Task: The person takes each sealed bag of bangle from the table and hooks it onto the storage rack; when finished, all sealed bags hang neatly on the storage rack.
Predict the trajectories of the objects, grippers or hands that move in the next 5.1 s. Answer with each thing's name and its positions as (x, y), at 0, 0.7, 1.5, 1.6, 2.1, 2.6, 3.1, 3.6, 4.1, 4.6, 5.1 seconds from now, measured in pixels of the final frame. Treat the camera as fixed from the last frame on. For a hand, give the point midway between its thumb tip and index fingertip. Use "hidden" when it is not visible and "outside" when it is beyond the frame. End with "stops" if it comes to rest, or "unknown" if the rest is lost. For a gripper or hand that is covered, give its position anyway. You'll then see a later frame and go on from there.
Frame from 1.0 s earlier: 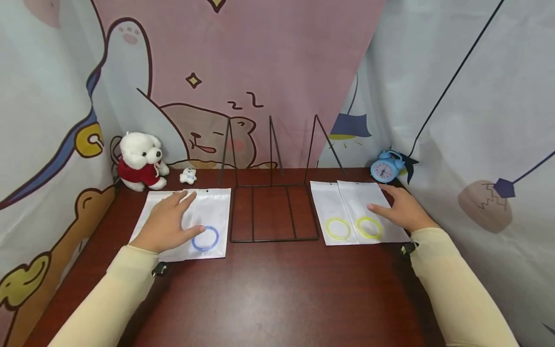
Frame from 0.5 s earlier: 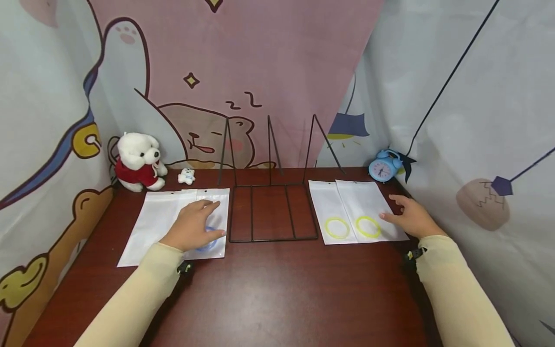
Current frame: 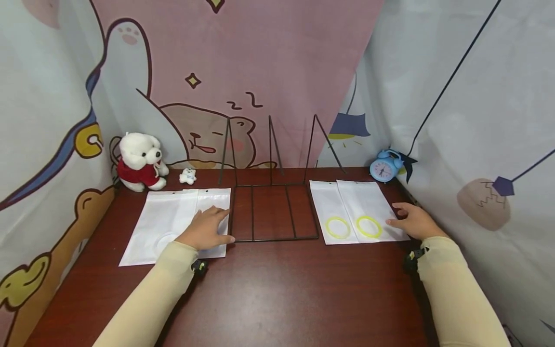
white sealed bag with yellow bangle: (369, 210) (369, 210) (367, 210) (368, 210) (365, 204) (362, 197) (358, 188) (360, 182) (359, 189) (362, 193) (364, 196)
right hand: (397, 213) (398, 218) (397, 217) (397, 216) (398, 210) (397, 201) (395, 192) (395, 188) (393, 193) (398, 199) (399, 203)

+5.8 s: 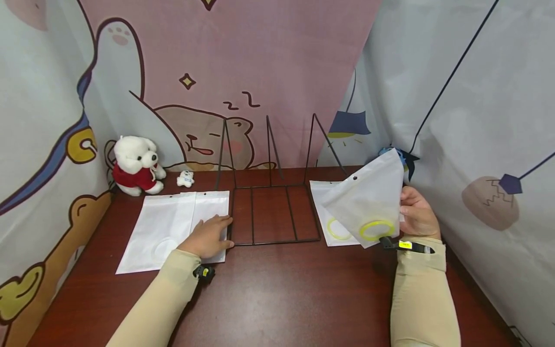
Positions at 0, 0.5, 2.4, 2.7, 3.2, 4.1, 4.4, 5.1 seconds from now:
white sealed bag with yellow bangle: (369, 199) (361, 197) (335, 193) (332, 187) (327, 182) (328, 182) (328, 180) (323, 165)
right hand: (406, 204) (401, 202) (362, 201) (358, 197) (354, 195) (345, 204) (345, 201) (346, 190)

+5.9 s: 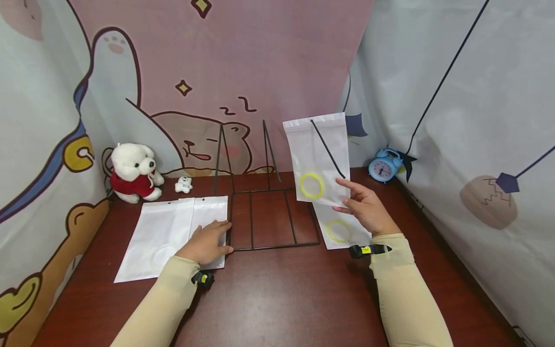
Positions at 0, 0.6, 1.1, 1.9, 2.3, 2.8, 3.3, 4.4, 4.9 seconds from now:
white sealed bag with yellow bangle: (341, 218) (341, 218) (341, 218) (341, 218) (340, 213) (341, 212) (342, 211) (356, 185) (374, 172)
right hand: (346, 190) (348, 189) (367, 189) (368, 221) (368, 224) (364, 224) (365, 215) (382, 195) (398, 187)

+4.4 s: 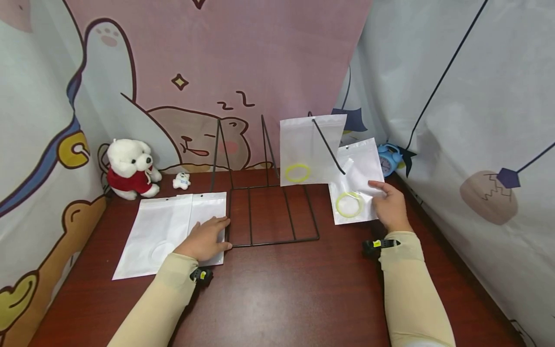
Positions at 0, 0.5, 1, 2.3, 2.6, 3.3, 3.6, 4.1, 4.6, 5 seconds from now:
white sealed bag with yellow bangle: (357, 182) (377, 168) (378, 166) (359, 169) (349, 173) (320, 186) (311, 191) (308, 202) (305, 199) (301, 193)
right hand: (381, 191) (397, 183) (401, 180) (383, 183) (376, 186) (360, 192) (354, 196) (355, 203) (355, 203) (348, 201)

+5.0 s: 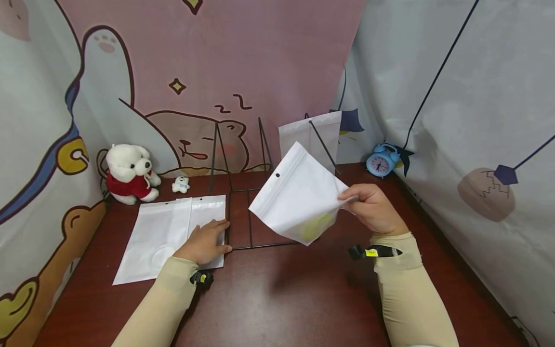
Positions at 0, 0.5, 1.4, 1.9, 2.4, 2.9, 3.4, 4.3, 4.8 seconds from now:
white sealed bag with yellow bangle: (299, 194) (297, 197) (291, 200) (286, 205) (286, 199) (280, 188) (277, 183) (275, 175) (274, 166)
right hand: (346, 201) (341, 203) (328, 211) (321, 224) (318, 218) (311, 209) (309, 204) (308, 198) (308, 197)

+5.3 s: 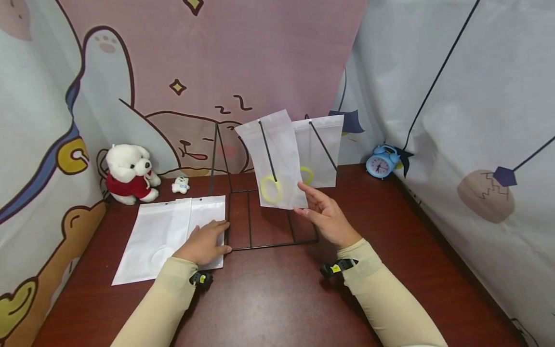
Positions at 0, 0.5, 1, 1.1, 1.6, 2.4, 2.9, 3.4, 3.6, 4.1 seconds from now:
right hand: (306, 197) (306, 197) (311, 196) (312, 199) (318, 223) stops

